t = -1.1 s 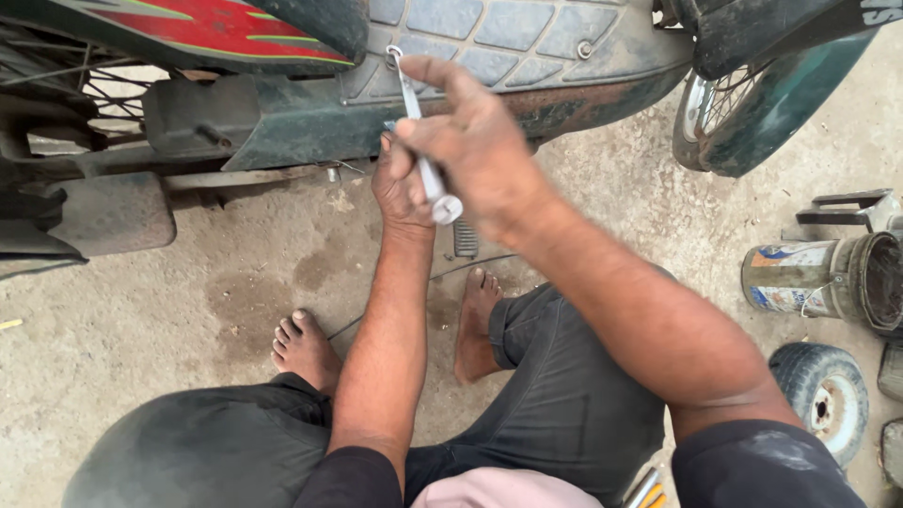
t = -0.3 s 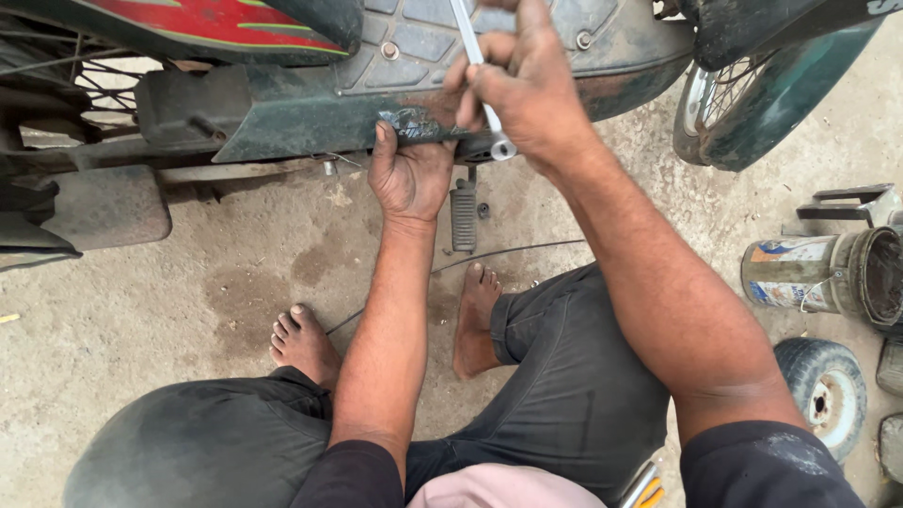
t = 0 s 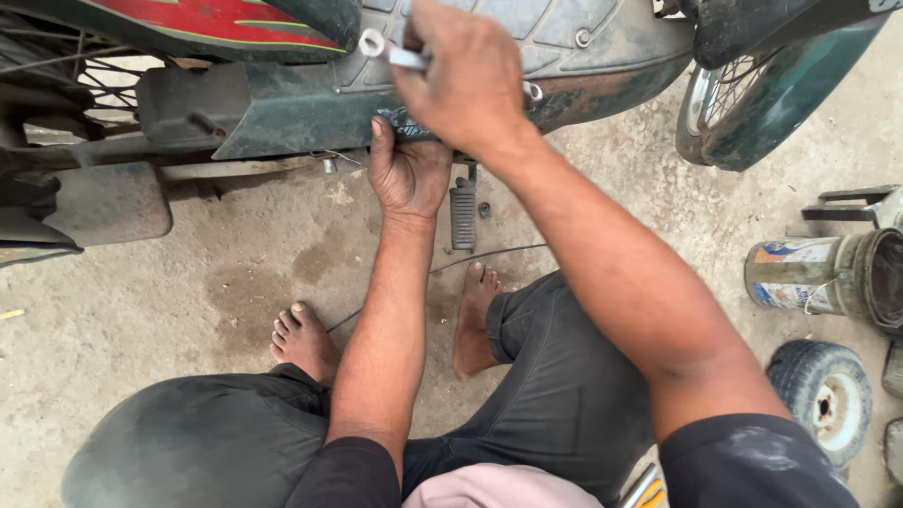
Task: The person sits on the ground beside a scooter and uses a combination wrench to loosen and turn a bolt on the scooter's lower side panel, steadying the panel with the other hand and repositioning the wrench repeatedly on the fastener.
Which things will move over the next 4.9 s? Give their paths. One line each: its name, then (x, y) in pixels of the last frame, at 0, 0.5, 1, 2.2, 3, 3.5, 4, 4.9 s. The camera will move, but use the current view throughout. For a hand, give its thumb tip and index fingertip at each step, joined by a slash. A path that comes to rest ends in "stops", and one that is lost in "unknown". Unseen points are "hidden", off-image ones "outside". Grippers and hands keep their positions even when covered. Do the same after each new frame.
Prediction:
silver ring wrench: (449, 68) (425, 72) (437, 72) (447, 80) outside (465, 81) (469, 38) (416, 143)
right hand: (400, 52)/(418, 47) (393, 55)/(395, 32) (384, 51)/(401, 21) (379, 51)/(406, 41) (454, 2)/(476, 37) (464, 82)/(444, 37) (465, 31)/outside (386, 84)/(395, 35)

